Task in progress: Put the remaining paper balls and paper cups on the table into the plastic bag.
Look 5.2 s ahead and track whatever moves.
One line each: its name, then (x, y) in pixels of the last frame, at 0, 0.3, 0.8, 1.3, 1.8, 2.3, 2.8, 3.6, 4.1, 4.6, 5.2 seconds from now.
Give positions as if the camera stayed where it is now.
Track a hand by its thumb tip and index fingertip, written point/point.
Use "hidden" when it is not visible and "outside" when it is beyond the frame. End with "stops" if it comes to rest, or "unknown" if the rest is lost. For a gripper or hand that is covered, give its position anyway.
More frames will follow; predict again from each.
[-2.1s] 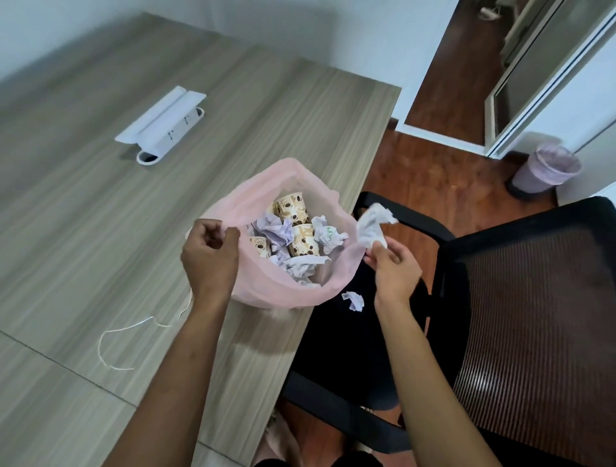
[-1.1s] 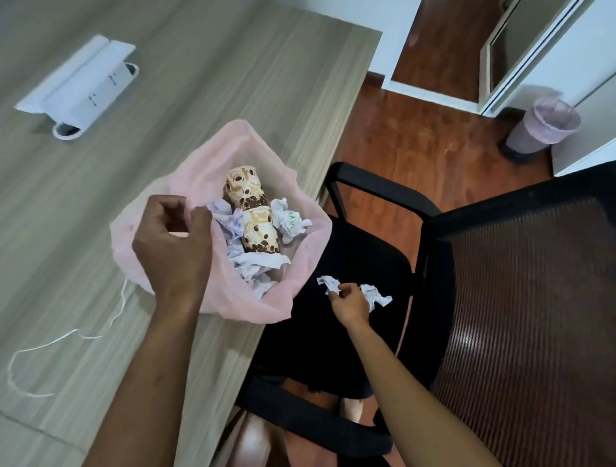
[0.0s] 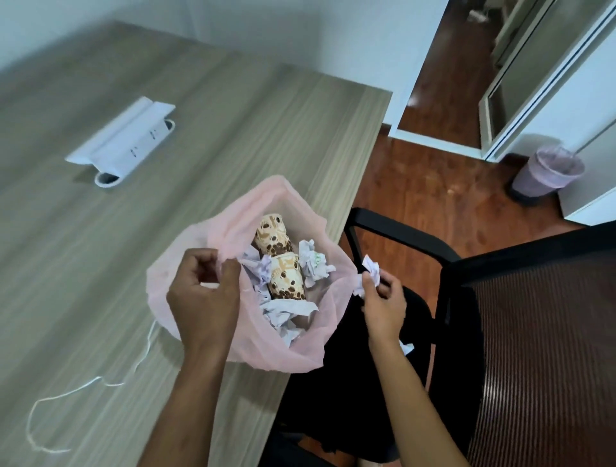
pink plastic bag: (255, 276) (252, 271) (258, 272) (256, 273) (256, 278) (266, 271) (264, 275) (243, 268) stops
white crumpled paper ball: (406, 348) (406, 348) (406, 348) (387, 339) (375, 331) (301, 222) hidden hidden hidden hidden hidden
black mesh office chair: (457, 356) (457, 356) (457, 356) (457, 356) (457, 356) (457, 356) (457, 356) (457, 356) (450, 368) (456, 383) (421, 361)
left hand: (229, 259)/(224, 262) (216, 251)/(211, 254) (260, 254)/(252, 252) (264, 252)/(263, 255) (254, 257)/(248, 258) (197, 232)/(188, 236) (206, 243)/(186, 249) (483, 250)/(419, 211) outside outside outside/(591, 377)
right hand: (369, 273)/(376, 271) (265, 277)/(268, 267) (390, 297)/(392, 291) (381, 349)/(394, 333) (378, 335)/(384, 332) (297, 236)/(308, 218) (330, 255)/(340, 242) (544, 232)/(543, 226) outside outside (614, 296)/outside

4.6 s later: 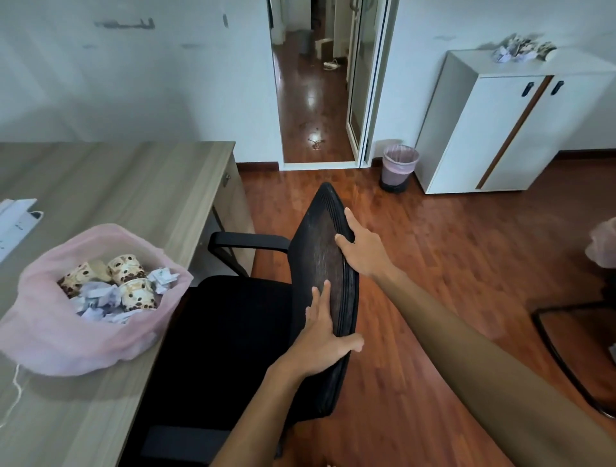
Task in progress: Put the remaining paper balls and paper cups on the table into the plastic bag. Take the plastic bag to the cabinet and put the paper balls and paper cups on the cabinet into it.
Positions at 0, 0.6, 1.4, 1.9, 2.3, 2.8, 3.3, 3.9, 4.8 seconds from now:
pink plastic bag: (91, 302) (91, 302) (91, 302) (91, 302) (93, 301) (127, 302) (129, 253) (267, 101) (492, 143)
black mesh office chair: (279, 327) (245, 320) (221, 302) (220, 302) (216, 306) (216, 306) (216, 306) (216, 306) hidden
left hand: (362, 346)/(329, 280) (305, 338)/(278, 277) (239, 337)/(226, 275) (242, 319)/(221, 274) (141, 280)/(127, 259) (46, 276)/(22, 273) (4, 205)/(10, 200) (177, 22)/(177, 13) (469, 78)/(474, 76)
right hand: (339, 234)/(350, 206) (289, 229)/(301, 203) (241, 226)/(254, 200) (227, 232)/(246, 203) (155, 267)/(183, 261) (165, 298)/(179, 297) (156, 213)/(149, 214) (337, 52)/(336, 48) (574, 115)/(573, 114)

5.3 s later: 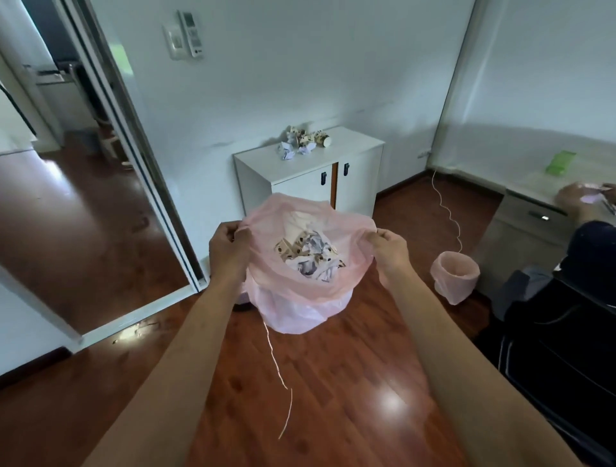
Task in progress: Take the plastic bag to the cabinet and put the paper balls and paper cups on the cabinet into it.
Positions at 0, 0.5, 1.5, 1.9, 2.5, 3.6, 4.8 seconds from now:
pink plastic bag: (304, 263) (328, 169) (269, 104) (268, 117) (271, 125) (272, 119) (273, 116)
pale lilac crumpled paper ball: (306, 148) (306, 148) (306, 148) (306, 148) (306, 148) (306, 148) (272, 125)
left hand: (241, 233)/(246, 224) (276, 151)/(279, 145) (236, 111)/(236, 107) (236, 126)/(238, 122) (241, 128)/(243, 122) (248, 122)/(249, 119) (250, 122)/(251, 117)
right hand: (365, 233)/(362, 236) (352, 158)/(353, 163) (286, 110)/(288, 113) (290, 122)/(287, 128) (292, 151)/(290, 146) (277, 125)/(275, 125) (273, 116)/(270, 120)

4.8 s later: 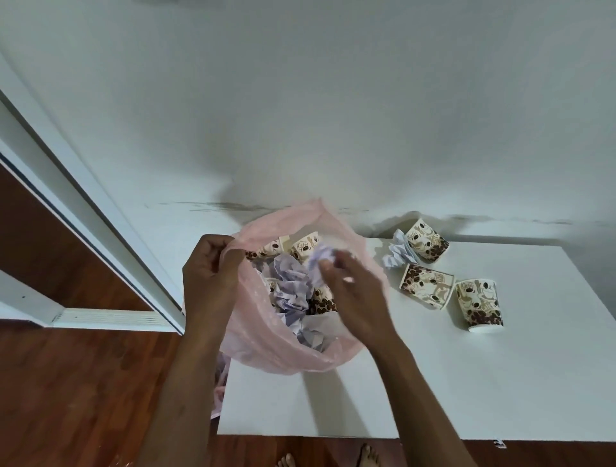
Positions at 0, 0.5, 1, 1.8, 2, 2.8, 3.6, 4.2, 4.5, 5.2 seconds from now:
pink plastic bag: (298, 291) (304, 288) (307, 284) (301, 288) (299, 288) (302, 286) (300, 285) (306, 292) (314, 298) (320, 291)
pale lilac crumpled paper ball: (398, 250) (404, 245) (402, 253) (398, 265) hidden hidden hidden hidden hidden (378, 240)
coffee-bean patterned paper cup: (427, 286) (427, 286) (427, 286) (427, 286) (427, 286) (427, 286) (416, 299) (403, 276) stops
left hand: (238, 249)/(239, 245) (235, 248)/(238, 243) (237, 243)/(237, 238) (236, 242)/(239, 237) (237, 242)/(239, 238) (249, 238)/(251, 233) (253, 239)/(254, 235) (222, 248)/(228, 238) (219, 265)/(223, 253) (234, 262)/(239, 254)
right hand: (323, 260)/(315, 254) (399, 251)/(404, 241) (390, 265)/(393, 253) (396, 278)/(396, 262) (395, 277)/(396, 261) (366, 284)/(369, 273) (400, 306)/(431, 289) (373, 238)/(370, 240) (378, 273)/(378, 254) (395, 248)/(397, 239)

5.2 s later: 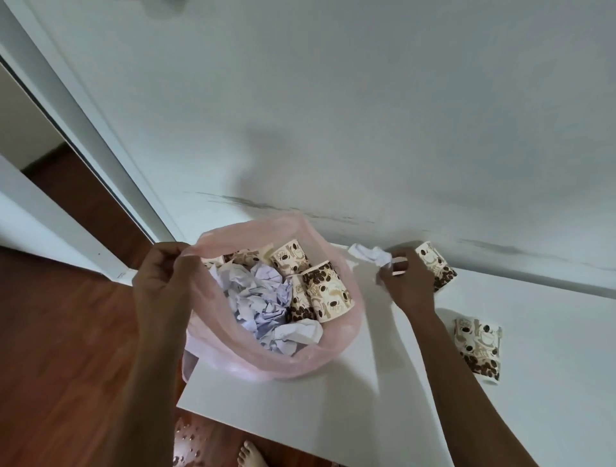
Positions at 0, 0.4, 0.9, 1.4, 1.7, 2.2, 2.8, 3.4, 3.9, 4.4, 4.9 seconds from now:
pink plastic bag: (271, 297) (273, 296) (288, 293) (326, 293) (329, 298) (322, 305) (318, 304) (323, 305) (322, 307) (308, 316) (302, 322)
pale lilac crumpled paper ball: (371, 255) (295, 265) hidden hidden hidden hidden hidden hidden hidden hidden hidden
coffee-bean patterned paper cup: (435, 266) (435, 266) (435, 266) (427, 262) (426, 248) (314, 264) (307, 265) stops
coffee-bean patterned paper cup: (478, 350) (478, 350) (478, 350) (478, 350) (478, 350) (478, 350) (478, 350) (478, 350) (446, 340) (315, 301) (298, 314)
left hand: (188, 255)/(196, 248) (205, 235)/(212, 232) (233, 233)/(240, 228) (286, 227)/(291, 224) (272, 233)/(277, 231) (271, 243)/(266, 243) (267, 234)/(266, 234) (304, 247)/(301, 245) (297, 255)/(295, 252) (257, 258)/(256, 256) (242, 262)/(242, 260)
right hand: (386, 267)/(390, 258) (297, 272)/(305, 258) (351, 242)/(345, 242) (421, 279)/(438, 260) (419, 256)/(440, 250) (312, 273)/(331, 262) (318, 268)/(309, 238) (425, 308)/(443, 285) (426, 313)/(452, 287) (299, 307)/(318, 263) (311, 314)/(310, 305)

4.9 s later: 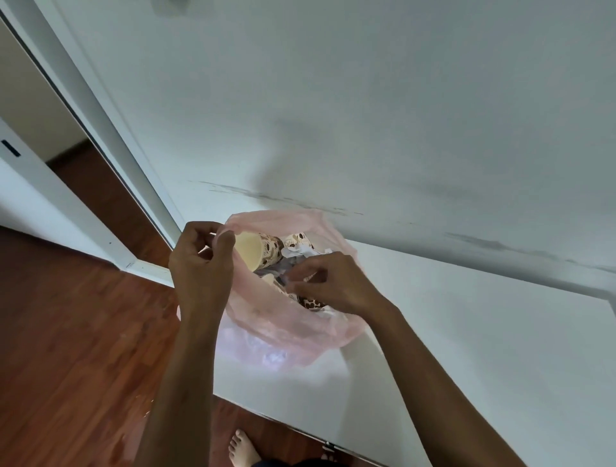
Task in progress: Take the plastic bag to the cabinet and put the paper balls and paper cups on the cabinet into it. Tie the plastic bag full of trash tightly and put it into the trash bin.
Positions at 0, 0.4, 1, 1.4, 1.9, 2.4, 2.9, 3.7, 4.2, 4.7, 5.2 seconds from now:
pink plastic bag: (279, 292) (286, 293) (291, 283) (311, 273) (355, 221) (364, 222) (376, 216) (382, 253) (379, 248) (380, 263) (388, 266)
left hand: (226, 233)/(226, 231) (218, 237)/(220, 235) (225, 225)/(221, 216) (202, 203)/(200, 182) (181, 140)/(199, 122) (218, 136)/(214, 150) (250, 132)/(272, 124) (352, 193)/(294, 154) (332, 168)/(326, 183) (292, 160)/(312, 175) (344, 196)/(336, 177)
right hand: (289, 288)/(290, 279) (356, 269)/(362, 288) (378, 271)/(364, 269) (399, 220)/(400, 208) (523, 149)/(515, 155) (533, 154)/(534, 171) (544, 142)/(533, 137) (431, 198)/(504, 154) (519, 185)/(493, 205) (481, 186)/(477, 193) (512, 182)/(466, 187)

